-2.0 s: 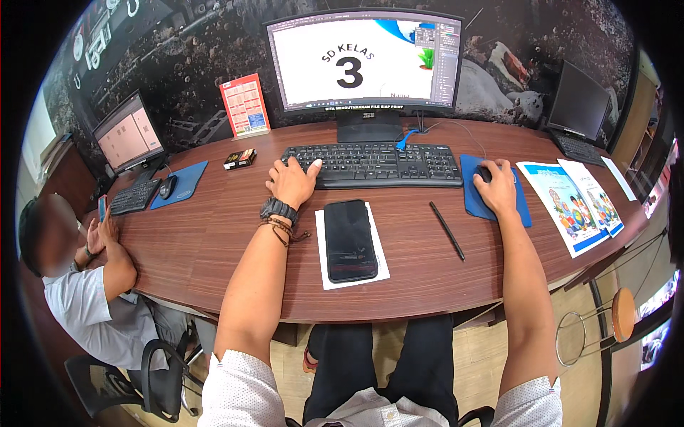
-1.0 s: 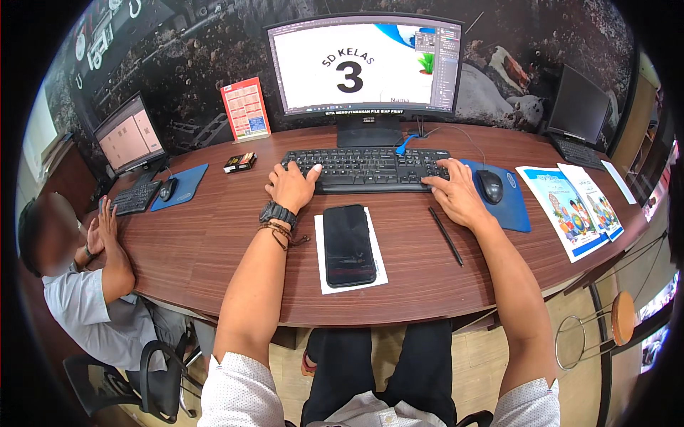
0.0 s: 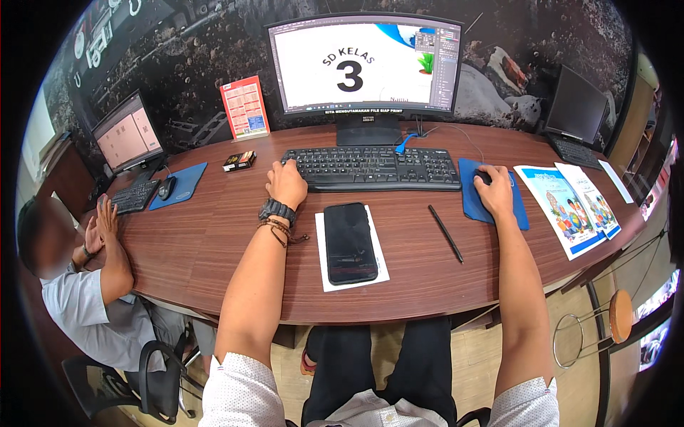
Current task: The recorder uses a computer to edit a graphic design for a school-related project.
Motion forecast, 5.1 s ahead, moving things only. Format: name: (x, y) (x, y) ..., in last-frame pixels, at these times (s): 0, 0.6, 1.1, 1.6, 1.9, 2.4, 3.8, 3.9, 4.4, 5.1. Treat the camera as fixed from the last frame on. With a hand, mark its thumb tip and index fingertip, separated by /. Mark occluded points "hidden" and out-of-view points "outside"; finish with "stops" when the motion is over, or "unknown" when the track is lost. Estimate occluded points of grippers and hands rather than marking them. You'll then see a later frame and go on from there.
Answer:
left hand: (295, 178)/(294, 166) (332, 166)/(322, 163) (321, 170)/(296, 163) (321, 169)/(294, 169) (324, 168)/(299, 164) (324, 167)/(301, 158) (333, 179)/(305, 165) (333, 179)/(306, 165) (333, 178)/(306, 165) (329, 176)/(318, 172)

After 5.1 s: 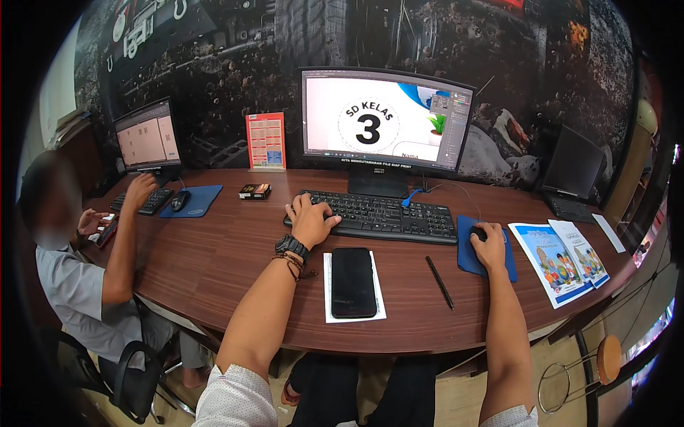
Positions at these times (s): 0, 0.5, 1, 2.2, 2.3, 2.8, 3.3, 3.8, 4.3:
left hand: (339, 219)/(328, 214) (336, 216)/(320, 207) (336, 218)/(319, 207) (326, 207)/(298, 211) stops

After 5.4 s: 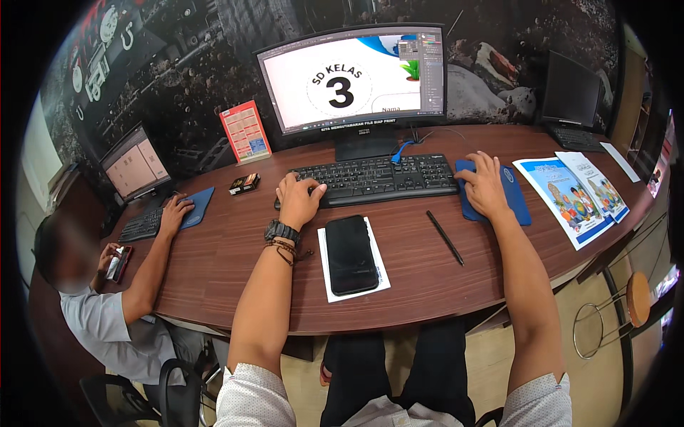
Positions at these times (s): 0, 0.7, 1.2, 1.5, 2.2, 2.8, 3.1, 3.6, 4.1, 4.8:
left hand: (324, 187)/(314, 184) (330, 193)/(303, 179) (329, 195)/(302, 181) (328, 194)/(302, 181) (317, 191)/(298, 187) (319, 191)/(296, 191) (319, 192)/(297, 192) (328, 191)/(293, 182) stops
right hand: (469, 181)/(459, 175) (409, 192)/(405, 186) (414, 189)/(409, 181) (421, 186)/(419, 183) (477, 170)/(483, 161) (476, 183)/(478, 170) stops

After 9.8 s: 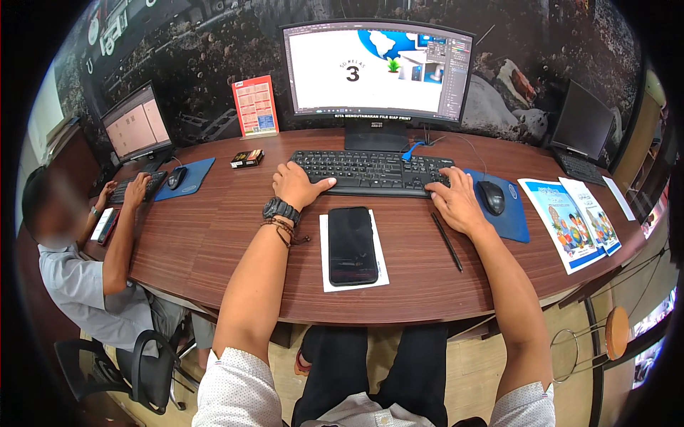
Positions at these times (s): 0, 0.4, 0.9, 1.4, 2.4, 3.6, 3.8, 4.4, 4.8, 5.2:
left hand: (334, 183)/(291, 170) (334, 183)/(291, 169) (334, 184)/(321, 171) (336, 184)/(317, 169) (336, 184)/(314, 168) (342, 182)/(314, 168) (340, 182)/(314, 169) (326, 178)/(312, 165) (330, 175)/(323, 173) (333, 175)/(318, 169)
right hand: (437, 195)/(432, 187) (427, 194)/(422, 186) (477, 183)/(477, 174) (482, 191)/(485, 180) (485, 192)/(487, 181) (415, 177)/(419, 169) (455, 177)/(457, 169) (482, 190)/(486, 179) stops

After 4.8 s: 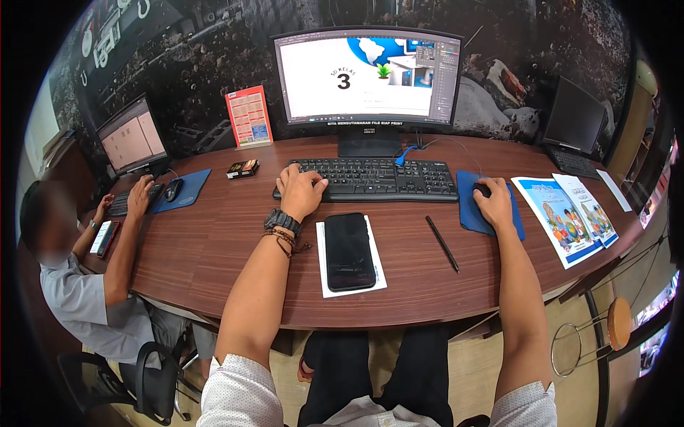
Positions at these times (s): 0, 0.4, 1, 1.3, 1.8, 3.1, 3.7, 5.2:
left hand: (325, 182)/(319, 180) (328, 182)/(314, 176) (328, 184)/(310, 176) (327, 184)/(310, 177) (327, 184)/(308, 177) (331, 185)/(310, 176) (330, 186)/(309, 177) (304, 187)/(300, 175)

